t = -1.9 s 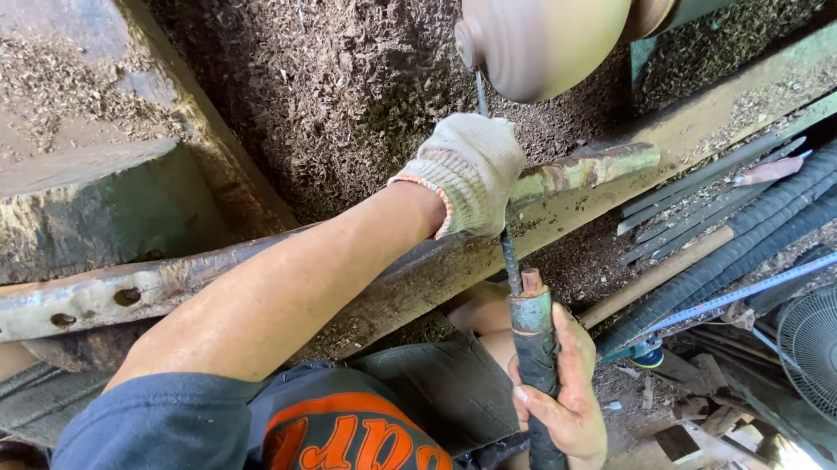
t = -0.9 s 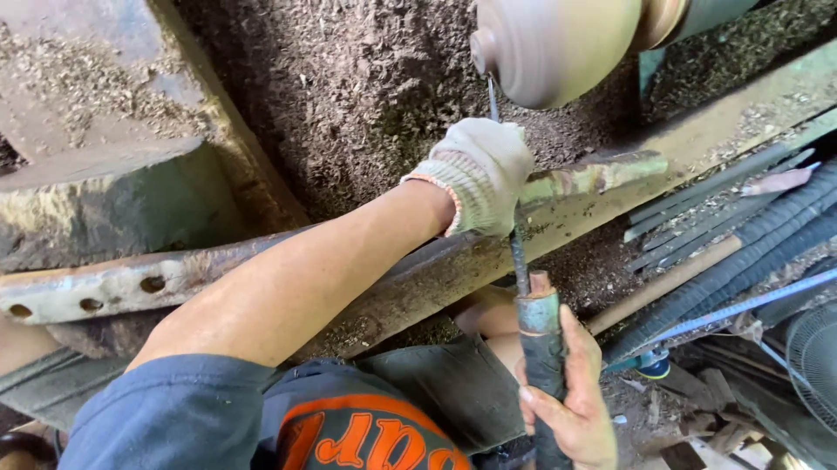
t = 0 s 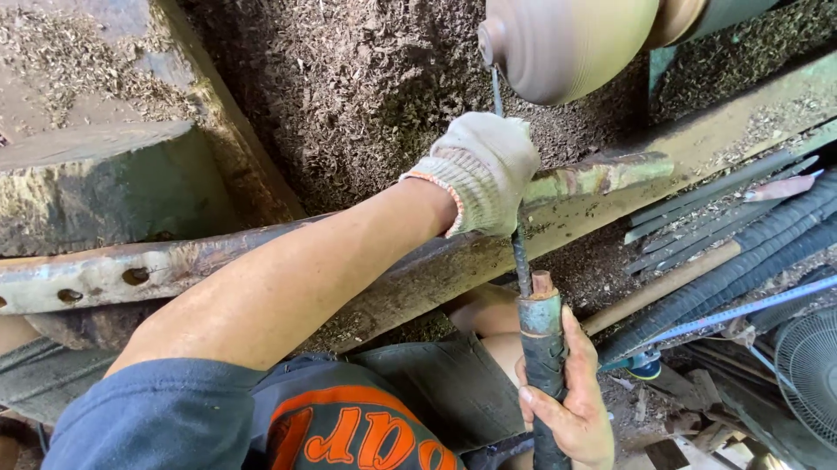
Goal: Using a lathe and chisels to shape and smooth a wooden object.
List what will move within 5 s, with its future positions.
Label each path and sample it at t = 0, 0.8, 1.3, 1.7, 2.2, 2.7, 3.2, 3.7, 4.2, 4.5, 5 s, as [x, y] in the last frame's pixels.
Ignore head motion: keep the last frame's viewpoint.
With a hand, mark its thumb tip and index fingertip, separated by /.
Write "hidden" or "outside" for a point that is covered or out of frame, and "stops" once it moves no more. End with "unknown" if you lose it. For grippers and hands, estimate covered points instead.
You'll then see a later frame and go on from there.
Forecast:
long turning chisel with black-wrapped handle: [528, 298] [535, 292] [531, 347] [531, 343] [534, 338] [518, 314] [493, 317] [511, 309] stops
left hand: [504, 217]/[500, 181] [497, 206]/[505, 163] [469, 110]/[469, 25] [466, 60]/outside [477, 122]/[459, 35] [505, 170]/[543, 142] [490, 178]/[490, 160] [480, 195]/[486, 160] [483, 193]/[483, 158] stops
right hand: [525, 393]/[571, 311] [538, 389]/[576, 305] [555, 443]/[560, 359] [581, 422]/[556, 350] [590, 428]/[572, 363] [513, 440]/[533, 344] [474, 439]/[496, 363] [507, 435]/[520, 362] [513, 431]/[530, 360] stops

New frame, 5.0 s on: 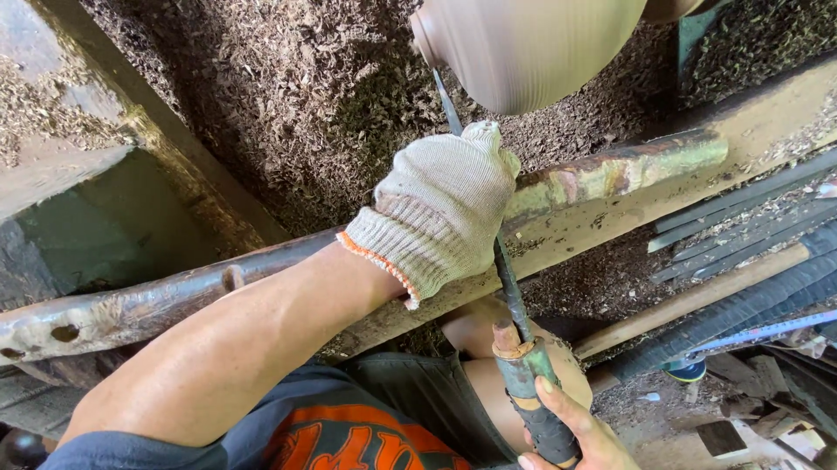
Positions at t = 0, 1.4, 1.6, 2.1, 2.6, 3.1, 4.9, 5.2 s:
long turning chisel with black-wrapped handle: [526, 341] [524, 336] [524, 336] [524, 335] [524, 335] [523, 336] [515, 343] [507, 341]
left hand: [482, 225]/[483, 181] [477, 217]/[482, 175] [478, 225]/[477, 175] [478, 225]/[475, 172] [478, 221]/[479, 177] [479, 224]/[477, 172] [500, 196]/[513, 168] [488, 205]/[503, 169]
right hand: [526, 456]/[544, 386] [525, 456]/[543, 384] [524, 455]/[545, 386] [526, 453]/[547, 382] [527, 452]/[546, 383] [525, 451]/[543, 384] outside/[511, 457] outside/[535, 403]

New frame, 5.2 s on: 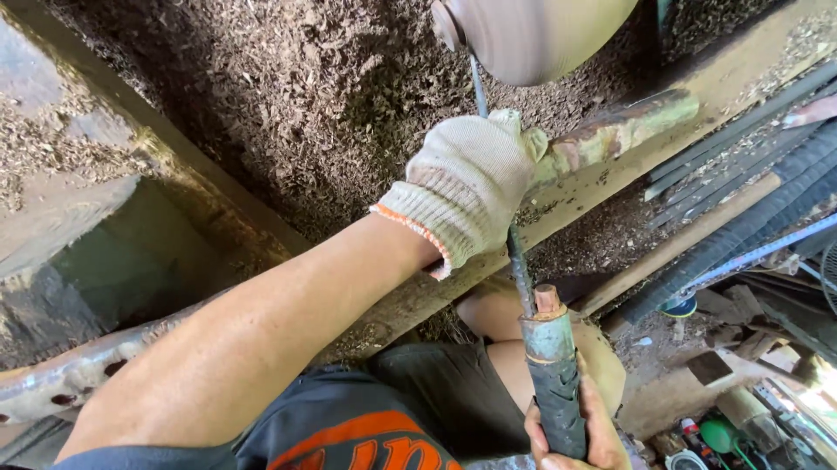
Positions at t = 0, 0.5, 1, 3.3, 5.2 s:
left hand: [502, 191]/[511, 156] [497, 193]/[506, 158] [497, 207]/[503, 158] [499, 186]/[504, 152] [448, 144]/[431, 131]
right hand: [541, 460]/[561, 371] [549, 434]/[548, 409] [588, 367]/[553, 442] [554, 433]/[524, 408] unknown

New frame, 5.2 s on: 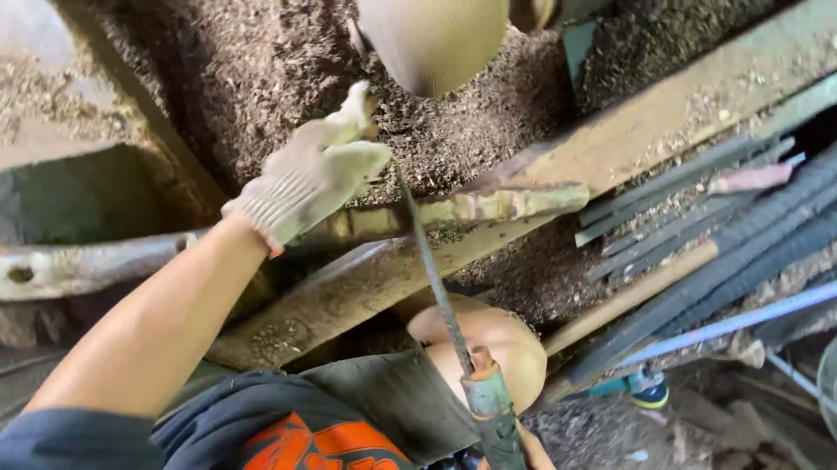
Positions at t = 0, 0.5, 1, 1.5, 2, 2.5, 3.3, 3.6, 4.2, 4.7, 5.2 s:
long turning chisel with black-wrapped handle: hidden hidden [481, 366] [451, 365] [417, 319] [424, 335] [430, 341] [427, 338] [427, 335] [413, 327] [419, 324]
left hand: [376, 158]/[370, 147] [419, 162]/[383, 125] [384, 261]/[365, 197] [361, 215]/[386, 168] [402, 204]/[398, 180] [420, 199]/[408, 175] [395, 223]/[399, 186] [397, 223]/[403, 183] [401, 223]/[413, 203] [424, 201]/[404, 188] [405, 238]/[414, 202]

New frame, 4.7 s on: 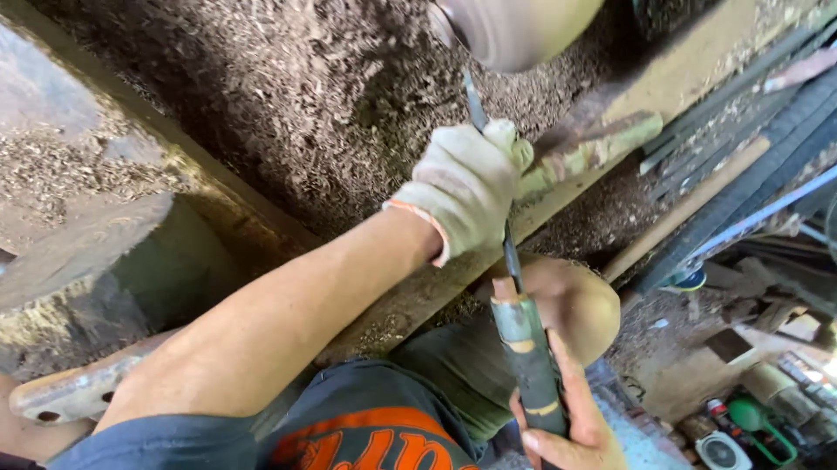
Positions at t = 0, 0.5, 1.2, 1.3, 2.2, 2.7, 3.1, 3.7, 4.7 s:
long turning chisel with black-wrapped handle: [515, 292] [518, 288] [521, 283] [521, 283] [519, 281] [514, 288] [510, 284] [507, 277] [507, 288]
left hand: [502, 166]/[479, 157] [487, 207]/[487, 169] [486, 220]/[479, 172] [486, 222]/[479, 173] [484, 220]/[475, 181] [485, 220]/[482, 188] [480, 228]/[468, 193] [478, 224]/[469, 189] [477, 216]/[476, 190]
right hand: [530, 444]/[551, 335] [534, 435]/[547, 328] [542, 421]/[548, 319] [543, 420]/[549, 317] [543, 419]/[547, 314] [528, 436]/[543, 324] [530, 425]/[542, 315] [534, 406]/[533, 298] [524, 437]/[542, 321]

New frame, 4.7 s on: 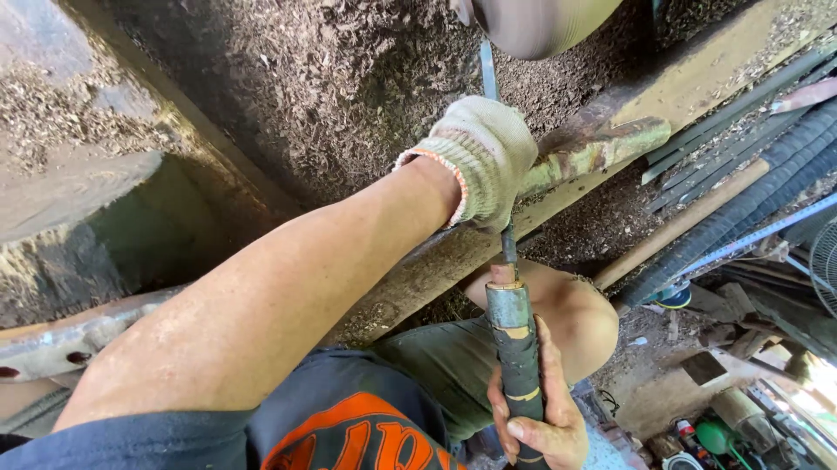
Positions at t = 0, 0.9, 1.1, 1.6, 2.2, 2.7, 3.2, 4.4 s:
long turning chisel with black-wrapped handle: [509, 277] [512, 269] [514, 269] [511, 273] [503, 275] [509, 271] [506, 262] [528, 276]
left hand: [486, 201]/[487, 175] [488, 203]/[486, 172] [489, 203]/[484, 173] [488, 206]/[490, 173] [483, 202]/[487, 173] [484, 211]/[481, 172] [484, 200]/[478, 161] [504, 173]/[505, 124]
right hand: [515, 430]/[540, 316] [527, 404]/[533, 296] [532, 410]/[539, 299] [511, 423]/[539, 314] [494, 430]/[532, 322] [519, 416]/[537, 303] [527, 396]/[525, 290] [538, 414]/[559, 320]

